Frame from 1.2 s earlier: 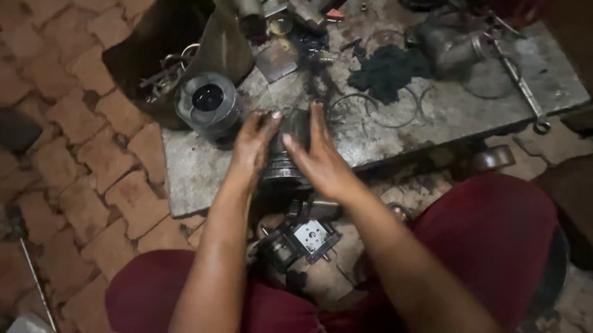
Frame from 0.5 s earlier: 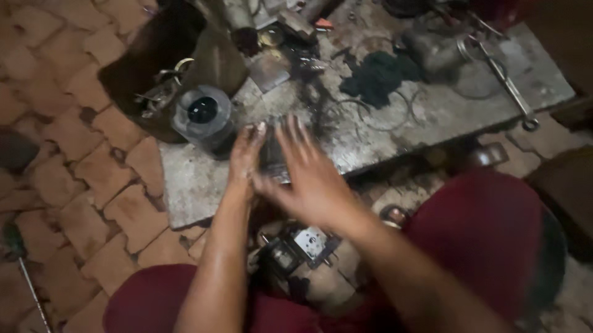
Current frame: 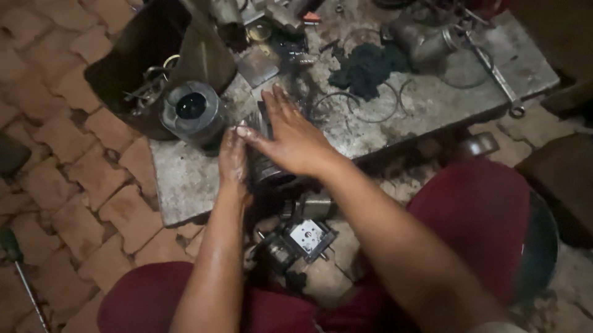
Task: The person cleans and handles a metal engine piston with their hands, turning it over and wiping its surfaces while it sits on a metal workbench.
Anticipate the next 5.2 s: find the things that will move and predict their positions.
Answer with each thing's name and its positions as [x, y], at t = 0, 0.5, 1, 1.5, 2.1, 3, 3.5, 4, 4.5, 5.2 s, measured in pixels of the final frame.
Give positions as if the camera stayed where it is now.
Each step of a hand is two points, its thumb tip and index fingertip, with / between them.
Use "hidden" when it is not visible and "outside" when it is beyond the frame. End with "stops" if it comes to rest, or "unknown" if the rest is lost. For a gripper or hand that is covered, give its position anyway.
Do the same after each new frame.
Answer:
dark grooved metal piston: [263, 153] [276, 143] [268, 144] [266, 143] [272, 153] [268, 145] [271, 145] [277, 146] [273, 148] [270, 146]
left hand: [235, 133]/[245, 126] [257, 126]/[252, 111] [255, 124]/[250, 114] [253, 124]/[250, 114] [251, 124]/[248, 114] [256, 127]/[246, 107] [254, 128]/[247, 109] stops
right hand: [239, 150]/[271, 97] [259, 220]/[278, 153] [261, 169]/[277, 121] [259, 158]/[270, 115] [257, 116]/[267, 77] [278, 151]/[284, 116] [274, 129]/[282, 93] [284, 117]/[295, 87] [291, 146]/[298, 119] [262, 158]/[284, 113]

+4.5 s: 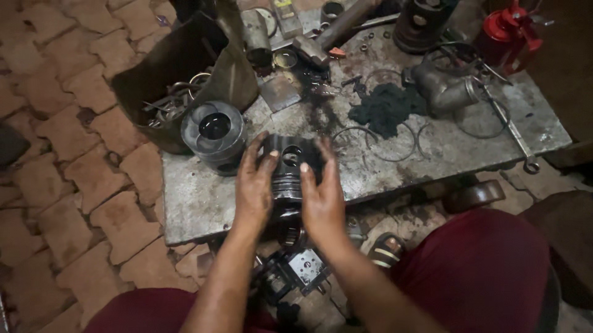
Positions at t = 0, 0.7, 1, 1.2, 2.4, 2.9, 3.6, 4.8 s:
dark grooved metal piston: [290, 176] [288, 174] [290, 174] [291, 173] [292, 175] [290, 171] [303, 169] [301, 170]
left hand: [272, 154]/[266, 136] [275, 155]/[269, 136] [273, 156]/[270, 136] [272, 158]/[271, 137] [277, 157]/[265, 138] [278, 155]/[266, 136] [284, 153]/[270, 133] [285, 155]/[267, 133]
right hand: [308, 175]/[316, 150] [282, 187]/[306, 143] [279, 202]/[310, 149] [288, 156]/[316, 120] [285, 195]/[304, 149] [297, 190]/[311, 150] [365, 117]/[372, 98] [321, 145]/[320, 135]

